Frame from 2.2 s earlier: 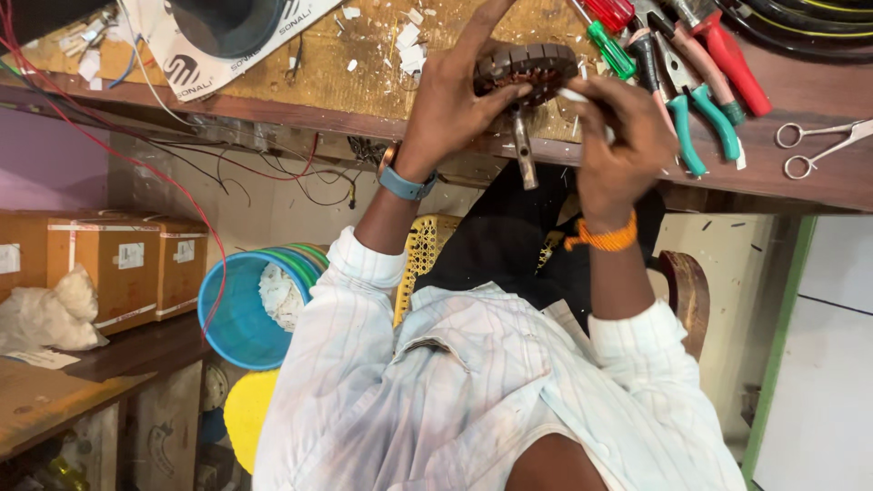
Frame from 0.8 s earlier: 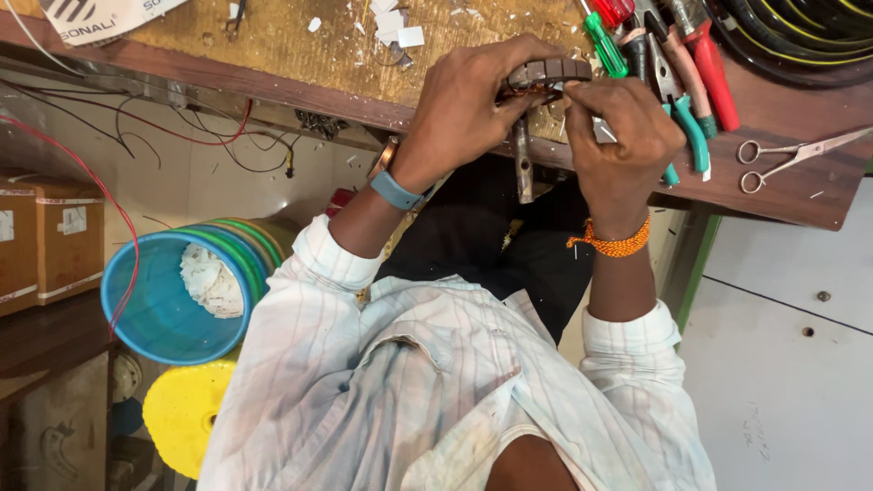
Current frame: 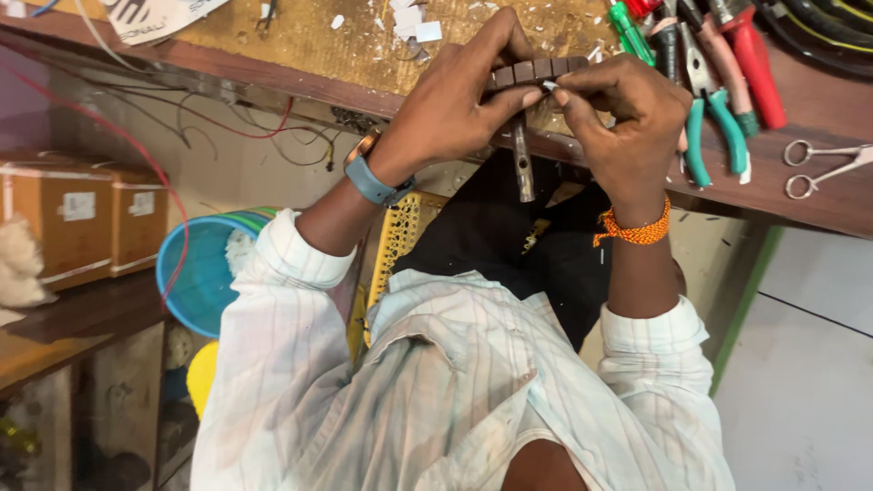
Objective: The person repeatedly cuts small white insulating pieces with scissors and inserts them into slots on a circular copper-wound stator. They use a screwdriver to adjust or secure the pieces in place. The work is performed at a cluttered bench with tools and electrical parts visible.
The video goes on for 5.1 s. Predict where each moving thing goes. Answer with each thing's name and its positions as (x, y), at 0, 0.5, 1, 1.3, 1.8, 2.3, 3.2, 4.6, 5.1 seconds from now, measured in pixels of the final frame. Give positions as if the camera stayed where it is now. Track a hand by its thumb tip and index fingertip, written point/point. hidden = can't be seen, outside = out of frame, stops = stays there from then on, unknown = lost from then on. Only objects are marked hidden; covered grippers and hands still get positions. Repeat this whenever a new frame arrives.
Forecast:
round copper-wound stator with shaft: (535, 78) (540, 65) (538, 67) (537, 70) (506, 107) (512, 123) (513, 113) (507, 47) (526, 53)
small white insulating piece: (550, 86) (545, 76) (534, 92) (528, 102) (518, 118) hidden hidden hidden hidden
left hand: (539, 96)/(522, 53) (538, 89)/(526, 33) (534, 92)/(529, 14) (527, 103)/(540, 19) (512, 136)/(513, 69) (517, 140)/(495, 103) (518, 158)/(498, 117) (476, 24)/outside (525, 94)/outside
right hand: (561, 84)/(570, 78) (558, 84)/(559, 81) (550, 92)/(546, 85) (539, 91)/(535, 86) (520, 122)/(535, 67) (523, 132)/(526, 79) (538, 130)/(539, 114) (524, 122)/(544, 62) (524, 131)/(554, 75)

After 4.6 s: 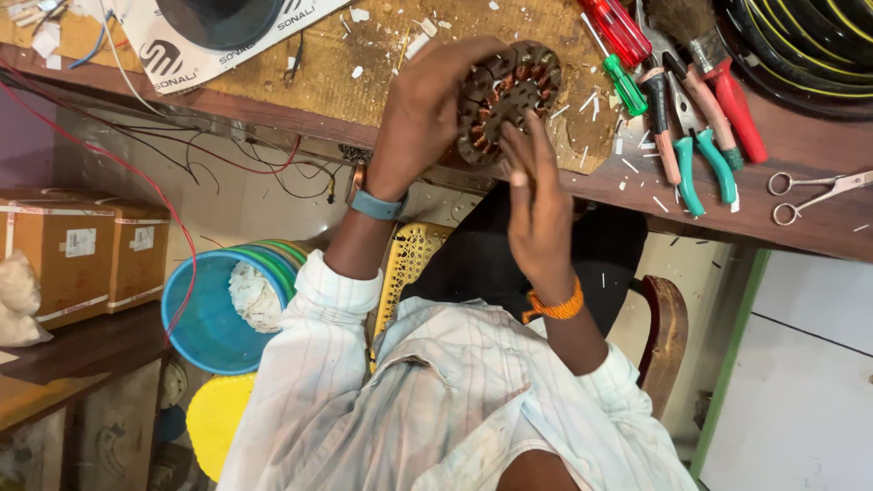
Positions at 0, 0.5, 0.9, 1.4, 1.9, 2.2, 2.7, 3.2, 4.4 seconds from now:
round copper-wound stator with shaft: (509, 101) (517, 113) (537, 133) (530, 105) (539, 73) (539, 49) (530, 80) (516, 103) (512, 98)
left hand: (481, 79)/(497, 45) (524, 141)/(509, 56) (506, 147)/(545, 64) (542, 129)/(533, 45) (535, 136)/(555, 55) (530, 134)/(567, 79) (555, 128)/(579, 63) (413, 55)/(417, 31) (358, 146)/(338, 86)
right hand: (525, 168)/(543, 116) (523, 174)/(550, 125) (552, 144)/(558, 116) (571, 139)/(563, 112) (583, 142)/(588, 135) (584, 139)/(586, 136) (567, 139)/(586, 113) (602, 112)/(591, 72) (770, 252)/(768, 235)

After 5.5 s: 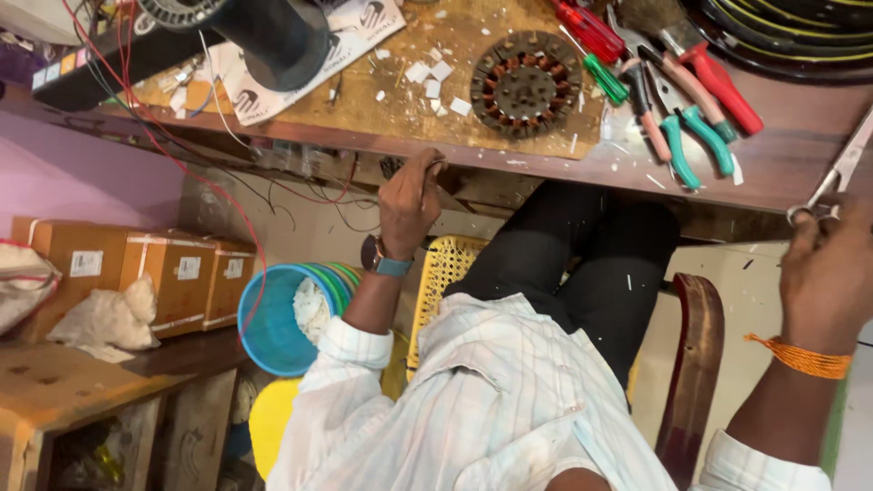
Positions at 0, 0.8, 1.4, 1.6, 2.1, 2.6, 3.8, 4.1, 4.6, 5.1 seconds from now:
steel scissors: (846, 164) (719, 230) (604, 257) (570, 265) (555, 261) (550, 258) (643, 248) (638, 246) (675, 265) (719, 239)
small white insulating piece: hidden (584, 235) (571, 228) (567, 222) (554, 224) (547, 218) (561, 208) (566, 208) (596, 219) (608, 236)
left hand: (433, 165)/(434, 150) (568, 228)/(579, 229) (568, 218)/(576, 215) (564, 215)/(569, 208) (554, 211)/(552, 214) (547, 205)/(545, 209) (549, 194)/(550, 207) (554, 197)/(554, 211) (591, 221)/(583, 223) (596, 243)/(631, 200)
right hand: (796, 216)/(814, 214) (620, 278)/(633, 224) (562, 344)/(552, 289) (548, 344)/(539, 295) (532, 331)/(522, 300) (533, 331)/(525, 306) (565, 218)/(598, 208) (561, 219)/(598, 209) (605, 215)/(630, 223) (616, 242)/(647, 233)

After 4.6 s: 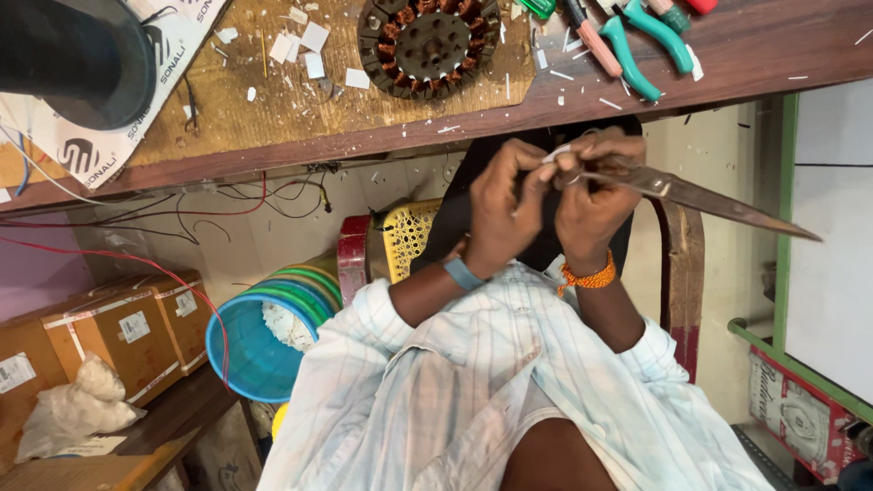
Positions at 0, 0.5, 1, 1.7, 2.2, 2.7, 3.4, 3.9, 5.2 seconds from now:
steel scissors: (662, 185) (713, 147) (592, 159) (534, 186) (538, 191) (688, 142) (588, 180) (540, 187) (807, 85)
small white insulating piece: (557, 154) (579, 178) (535, 152) (517, 146) (521, 151) (541, 144) (551, 155) (526, 140) (476, 145)
left hand: (552, 161)/(544, 164) (569, 193)/(597, 133) (529, 146)/(535, 130) (513, 133)/(511, 134) (515, 135)/(514, 137) (522, 148)/(523, 141) (537, 156)/(540, 142) (519, 137)/(520, 135) (464, 152)/(474, 144)
right hand: (565, 146)/(594, 145) (589, 178)/(620, 155) (552, 232)/(544, 186) (537, 281)/(516, 238) (542, 269)/(526, 237) (574, 171)/(597, 132) (564, 252)/(553, 196) (549, 275)/(532, 231) (781, 161)/(779, 126)

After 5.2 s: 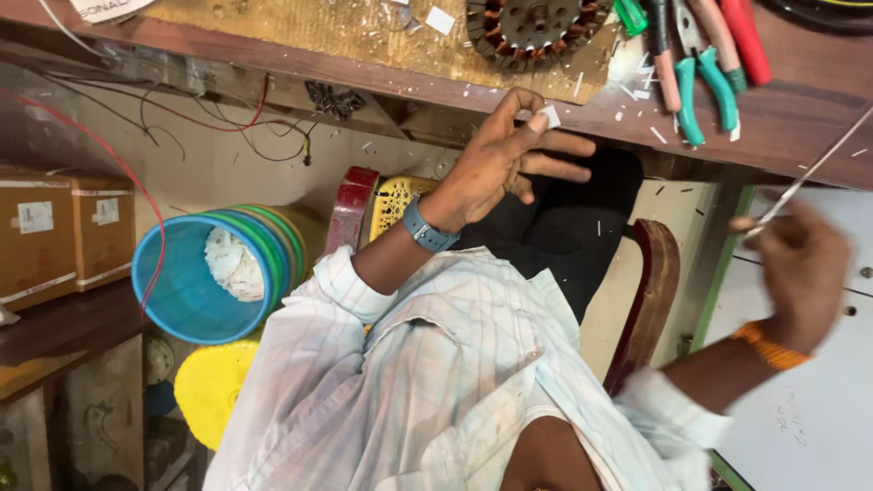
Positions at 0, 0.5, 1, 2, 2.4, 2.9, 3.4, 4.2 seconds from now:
steel scissors: (808, 175) (843, 101) (863, 121) stops
small white insulating piece: (548, 117) (556, 151) (587, 167) (631, 160) (617, 166) (602, 172) (604, 179) hidden
left hand: (540, 118)/(542, 117) (547, 149)/(547, 142) (575, 162)/(575, 159) (622, 167)/(617, 152) (633, 175)/(641, 153) (597, 171)/(599, 163) (597, 175)/(592, 175) (572, 156)/(575, 148)
right hand: (757, 232)/(764, 204) (803, 170)/(812, 139) (597, 167)/(608, 156) (633, 150)/(626, 148) (639, 156)/(653, 143) (613, 174)/(625, 166) (606, 184)/(624, 186) (577, 151)/(574, 145)

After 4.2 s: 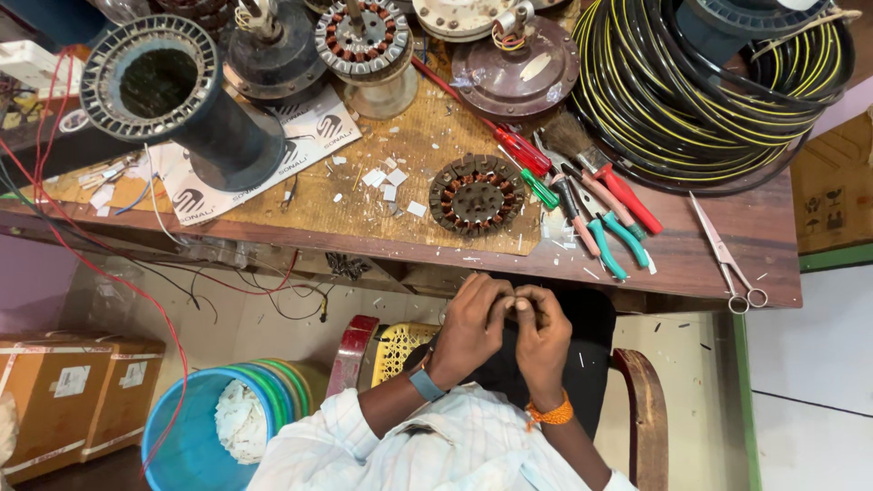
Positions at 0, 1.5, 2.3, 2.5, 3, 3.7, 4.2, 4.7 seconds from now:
round copper-wound stator with shaft: (476, 195) (480, 220) (496, 235) (498, 231) (491, 233) (492, 229) (487, 232) (494, 234)
small white insulating piece: hidden (576, 300) (504, 260) (509, 257) (519, 248) (505, 236) (500, 236) (499, 240)
left hand: (508, 298)/(507, 293) (480, 214)/(457, 173) (486, 247)/(488, 199) (485, 245)/(495, 208) (487, 241)/(493, 216) (489, 241)/(495, 214) (497, 254)/(494, 207) (497, 250)/(486, 226)
right hand: (520, 297)/(518, 294) (571, 293)/(580, 296) (514, 252)/(517, 253) (517, 252)/(523, 252) (518, 240)/(529, 242) (519, 236)/(511, 231) (514, 239)/(509, 234) (514, 241)/(510, 236)

